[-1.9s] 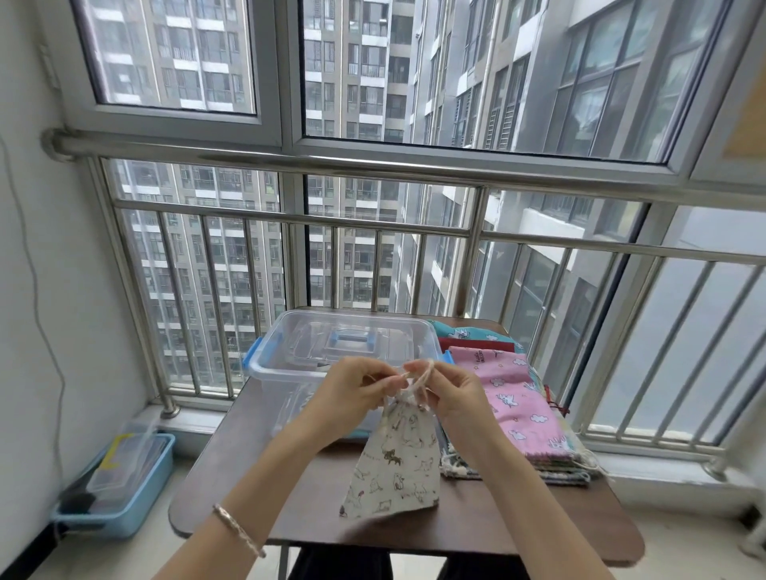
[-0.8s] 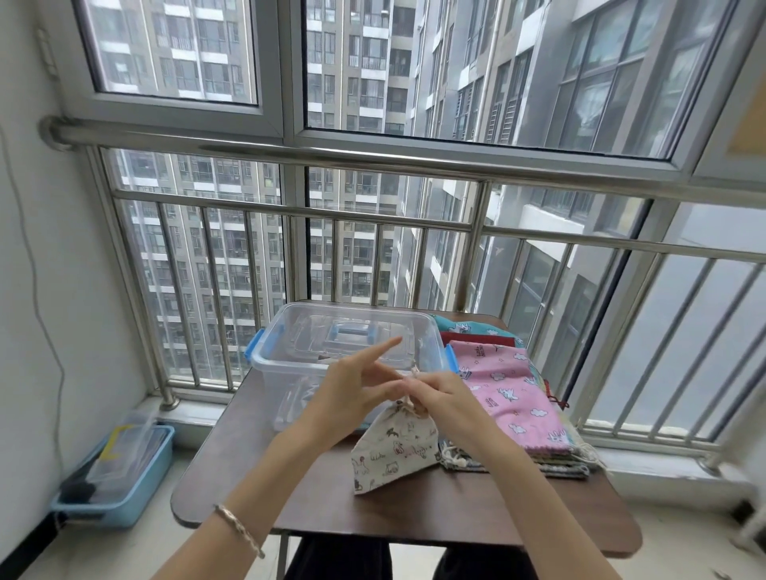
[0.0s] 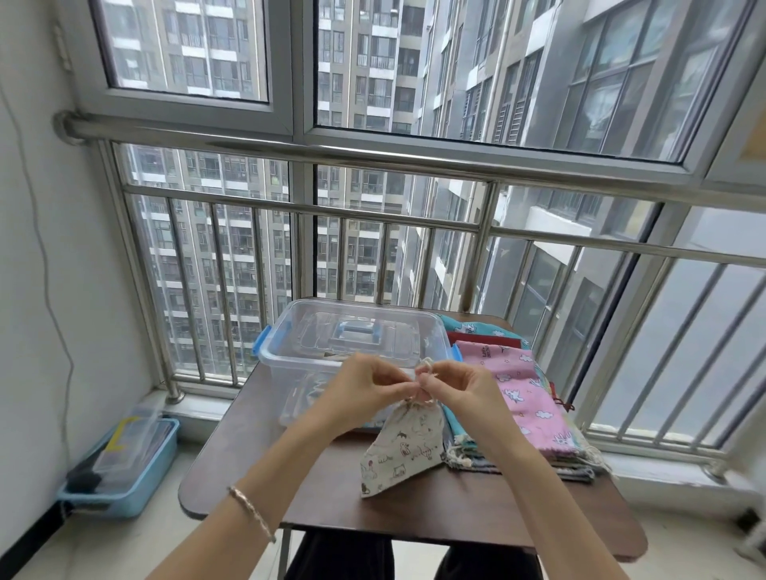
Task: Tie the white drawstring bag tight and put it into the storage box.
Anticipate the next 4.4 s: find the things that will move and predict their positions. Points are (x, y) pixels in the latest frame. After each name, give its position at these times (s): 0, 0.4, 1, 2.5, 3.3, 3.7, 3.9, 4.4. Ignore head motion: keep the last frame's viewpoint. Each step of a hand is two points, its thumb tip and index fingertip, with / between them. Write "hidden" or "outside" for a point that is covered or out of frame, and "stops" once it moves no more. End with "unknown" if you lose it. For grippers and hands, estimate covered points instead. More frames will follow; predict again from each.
left hand: (422, 389)/(425, 387) (420, 388)/(421, 395) (419, 381)/(422, 388) (412, 393)/(410, 392) (423, 392)/(437, 376) (424, 394)/(425, 367) (423, 402)/(421, 369) (416, 411)/(414, 379)
right hand: (419, 380)/(415, 371) (428, 394)/(415, 390) (419, 389)/(428, 386) (414, 406)/(459, 436) (423, 402)/(412, 395) (415, 405)/(433, 395) (418, 412)/(431, 398) (416, 411)/(405, 388)

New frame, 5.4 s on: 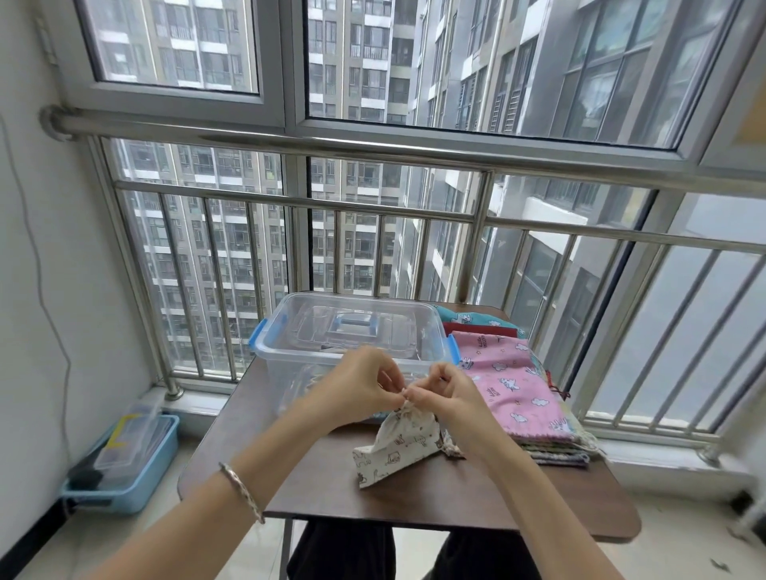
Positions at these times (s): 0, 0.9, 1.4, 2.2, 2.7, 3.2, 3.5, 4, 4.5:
white printed drawstring bag: (400, 444) (398, 442) (399, 443) (395, 442) (394, 442) (393, 437) (390, 438) (398, 446) (450, 318)
left hand: (407, 399)/(404, 395) (405, 388)/(408, 399) (410, 391)/(412, 399) (399, 385)/(404, 397) (404, 389)/(406, 401) (391, 383)/(385, 397) (394, 387)/(387, 401) (394, 393)/(386, 406) (399, 347)/(409, 341)
right hand: (405, 396)/(429, 383) (404, 394)/(406, 394) (404, 396)/(401, 388) (403, 401)/(399, 398) (400, 397)/(403, 401) (433, 408)/(441, 416) (408, 420)/(402, 386) (403, 415)/(401, 408) (456, 232)/(453, 245)

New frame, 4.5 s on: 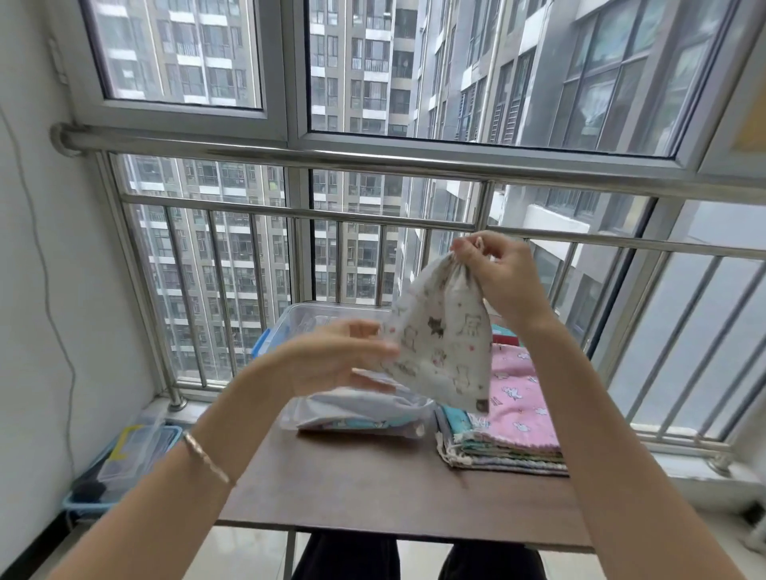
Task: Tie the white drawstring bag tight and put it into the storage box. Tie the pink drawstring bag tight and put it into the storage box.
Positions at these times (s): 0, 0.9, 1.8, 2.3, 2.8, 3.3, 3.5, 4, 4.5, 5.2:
white printed drawstring bag: (443, 335) (370, 387) (348, 401) stops
pink unicorn drawstring bag: (517, 398) (517, 398) (507, 388) (545, 344) (496, 399) (412, 404) (411, 407) (418, 411) (420, 415) (421, 417)
left hand: (399, 357)/(410, 351) (352, 374)/(353, 374) (483, 439)/(482, 422) (516, 314)/(518, 321) (454, 294)/(448, 303) (310, 299)/(316, 318) (333, 286)/(344, 298) (437, 268)/(447, 255) (450, 288)/(435, 294) (436, 323)/(429, 346)
right hand: (455, 243)/(453, 256) (398, 370)/(396, 369) (569, 437)/(562, 437) (600, 291)/(585, 284) (568, 293)/(556, 319) (528, 343)/(520, 353) (514, 312)/(519, 317) (419, 315)/(403, 319) (429, 295)/(421, 321) (442, 330)/(424, 329)

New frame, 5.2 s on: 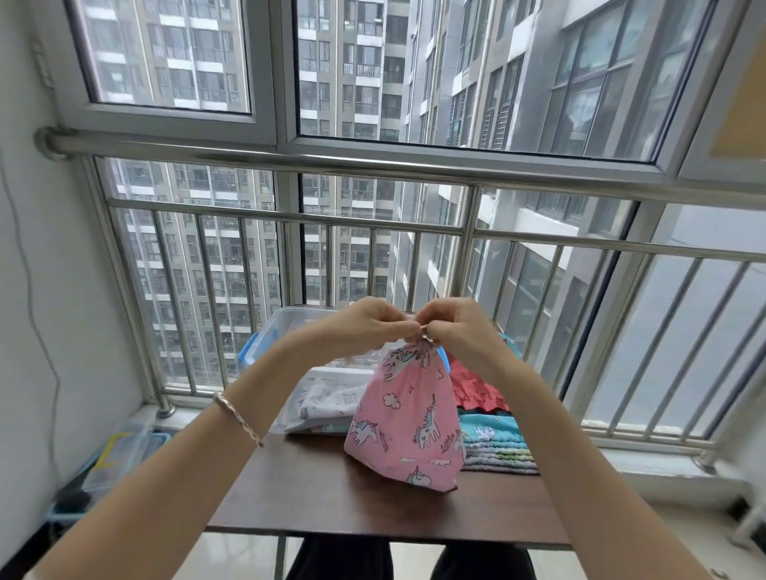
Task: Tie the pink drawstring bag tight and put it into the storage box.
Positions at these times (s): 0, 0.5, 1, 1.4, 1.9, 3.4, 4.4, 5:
left hand: (421, 325)/(414, 348) (412, 306)/(407, 324) (362, 327)/(367, 332) (398, 290)/(410, 290) (430, 299)/(424, 309) (411, 323)/(410, 326) (399, 333)/(399, 327) (415, 332)/(412, 328)
right hand: (428, 332)/(409, 331) (402, 313)/(406, 306) (450, 298)/(425, 312) (396, 341)/(392, 355) (407, 317)/(408, 327) (415, 337)/(423, 331) (433, 332)/(432, 342) (404, 357)/(415, 370)

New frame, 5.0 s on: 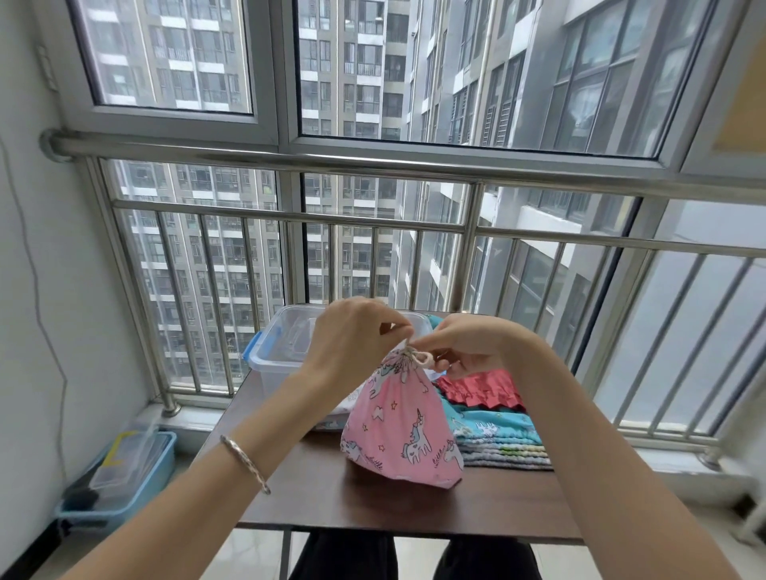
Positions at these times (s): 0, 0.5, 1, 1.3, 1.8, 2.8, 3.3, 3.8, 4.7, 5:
pink unicorn drawstring bag: (402, 421) (399, 415) (394, 420) (396, 421) (400, 422) (403, 417) (420, 337) (409, 252) (351, 356) (348, 375)
left hand: (417, 328)/(415, 325) (383, 321)/(376, 332) (396, 327)/(400, 292) (399, 334)/(400, 306) (402, 341)/(400, 328) (389, 330)/(390, 333) (347, 290)/(373, 308) (385, 310)/(391, 314) (328, 367)/(322, 356) (327, 361)/(320, 371)
right hand: (406, 354)/(417, 366) (404, 331)/(405, 332) (393, 337)/(385, 338) (399, 342)/(391, 340) (400, 334)/(407, 350) (427, 336)/(429, 343) (419, 225)/(420, 234) (472, 161)/(469, 163) (396, 342)/(394, 347) (388, 366)/(390, 370)

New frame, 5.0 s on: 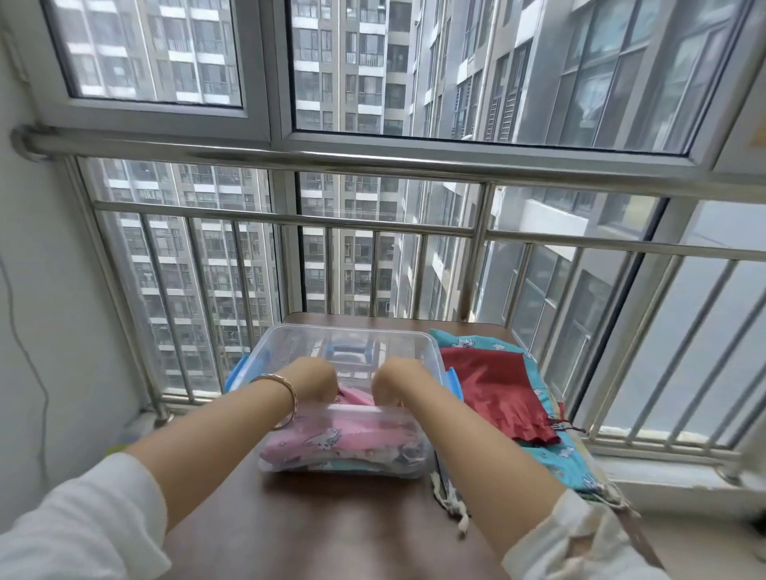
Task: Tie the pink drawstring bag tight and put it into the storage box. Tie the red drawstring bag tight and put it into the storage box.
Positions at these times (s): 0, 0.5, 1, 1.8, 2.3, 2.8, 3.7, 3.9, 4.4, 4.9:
pink unicorn drawstring bag: (341, 428) (354, 463) stops
red drawstring bag: (498, 390) (498, 390) (499, 393) (580, 390) (501, 452) (426, 492) (426, 520) (427, 524) (428, 548) (429, 553)
left hand: (321, 388)/(314, 398) (384, 341)/(388, 341) (481, 439)/(481, 426) (512, 351)/(514, 369) (426, 401)/(441, 399) (348, 414)/(350, 418) (311, 392)/(308, 396) (320, 398)/(318, 415) (350, 398)/(358, 390) (404, 393)/(418, 375)
right hand: (391, 396)/(392, 398) (431, 321)/(430, 328) (553, 444)/(542, 432) (615, 350)/(599, 357) (539, 357)/(551, 379) (499, 412)/(522, 447) (545, 414)/(541, 429) (543, 409)/(531, 418) (498, 433)/(475, 389) (465, 454)/(440, 440)

